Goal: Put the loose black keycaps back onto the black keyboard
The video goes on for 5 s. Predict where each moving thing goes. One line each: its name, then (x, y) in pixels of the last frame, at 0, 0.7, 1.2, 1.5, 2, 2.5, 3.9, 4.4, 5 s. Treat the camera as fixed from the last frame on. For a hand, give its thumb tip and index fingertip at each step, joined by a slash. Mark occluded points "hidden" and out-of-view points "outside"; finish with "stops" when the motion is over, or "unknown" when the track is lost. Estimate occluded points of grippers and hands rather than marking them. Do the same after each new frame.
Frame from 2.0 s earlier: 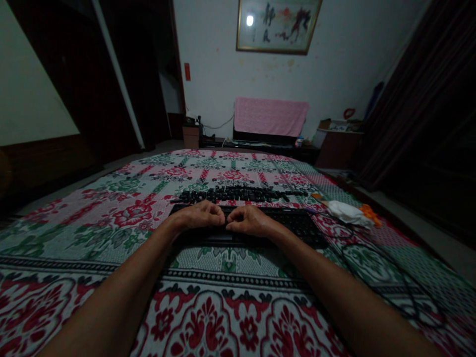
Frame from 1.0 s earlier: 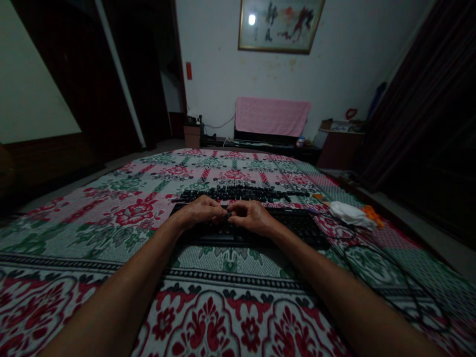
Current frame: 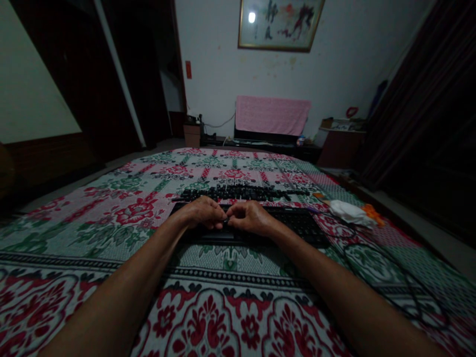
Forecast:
small black keycap: (226, 219) (227, 227) stops
left hand: (227, 216)/(226, 220) (228, 225)/(226, 227) (226, 227)/(226, 229) (226, 226)/(225, 230) (227, 230)/(227, 230) (229, 229)/(228, 230) (228, 226)/(226, 229) stops
right hand: (231, 222)/(227, 220) (233, 233)/(230, 228) (233, 234)/(232, 229) (232, 231)/(231, 230) (230, 233)/(232, 231) (232, 233)/(234, 230) (232, 227)/(236, 231) (233, 228)/(233, 230) (233, 231)/(232, 231)

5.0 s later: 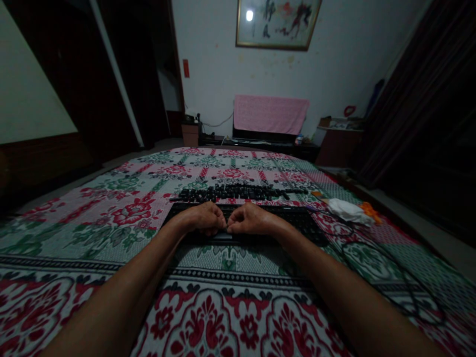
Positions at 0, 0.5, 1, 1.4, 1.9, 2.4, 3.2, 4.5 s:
small black keycap: (227, 227) (230, 227) (228, 227) (227, 228) (226, 228) (226, 227) (227, 226) (242, 214)
left hand: (224, 226)/(223, 229) (223, 215)/(220, 220) (222, 217)/(220, 222) (221, 225)/(223, 224) (225, 229)/(221, 230) (224, 229)/(221, 232) (226, 229)/(221, 232) (222, 227)/(223, 229)
right hand: (231, 230)/(230, 230) (234, 229)/(233, 231) (231, 229)/(231, 232) (231, 231)/(231, 230) (230, 231)/(230, 230) (230, 227)/(231, 230) (232, 226)/(231, 230) (249, 218)/(241, 217)

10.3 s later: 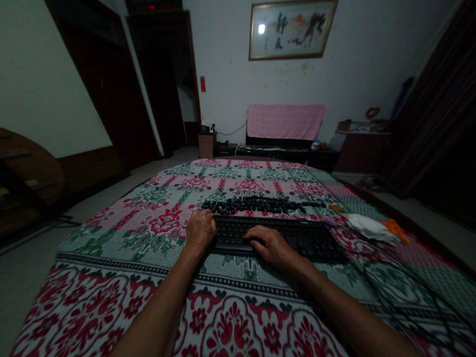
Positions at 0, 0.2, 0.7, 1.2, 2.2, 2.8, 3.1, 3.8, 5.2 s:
left hand: (212, 219)/(216, 218) (212, 220)/(214, 219) (212, 221)/(216, 218) (211, 219)/(214, 219) (212, 218)/(214, 219) (227, 223)/(231, 222) (232, 227)/(236, 226) (248, 241)/(249, 238) (248, 241)/(248, 241)
right hand: (254, 242)/(246, 240) (255, 242)/(246, 239) (255, 242)/(246, 240) (255, 242)/(246, 240) (255, 242)/(246, 240) (257, 243)/(247, 239) (262, 237)/(251, 233) (268, 233)/(259, 231) (256, 242)/(250, 237)

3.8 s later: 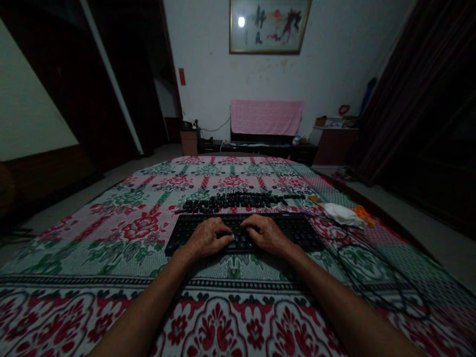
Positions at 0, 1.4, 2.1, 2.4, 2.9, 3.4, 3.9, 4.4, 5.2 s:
left hand: (231, 238)/(232, 235) (230, 238)/(231, 238) (231, 238)/(231, 237) (231, 238)/(232, 237) (230, 237)/(232, 234) (230, 236)/(232, 233) (228, 237)/(232, 234) (224, 233)/(230, 231) (218, 232)/(222, 230)
right hand: (251, 229)/(242, 227) (239, 238)/(232, 234) stops

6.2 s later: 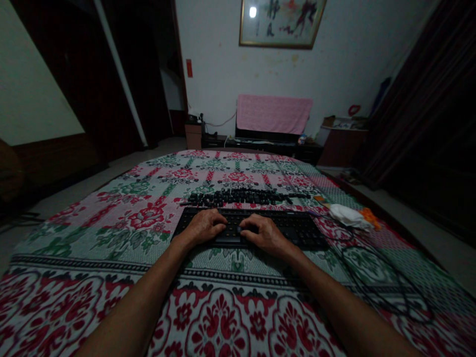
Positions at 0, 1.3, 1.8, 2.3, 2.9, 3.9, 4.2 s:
left hand: (223, 226)/(226, 224) (223, 226)/(226, 225) (225, 228)/(228, 226) (233, 233)/(235, 231) (233, 233)/(234, 231) stops

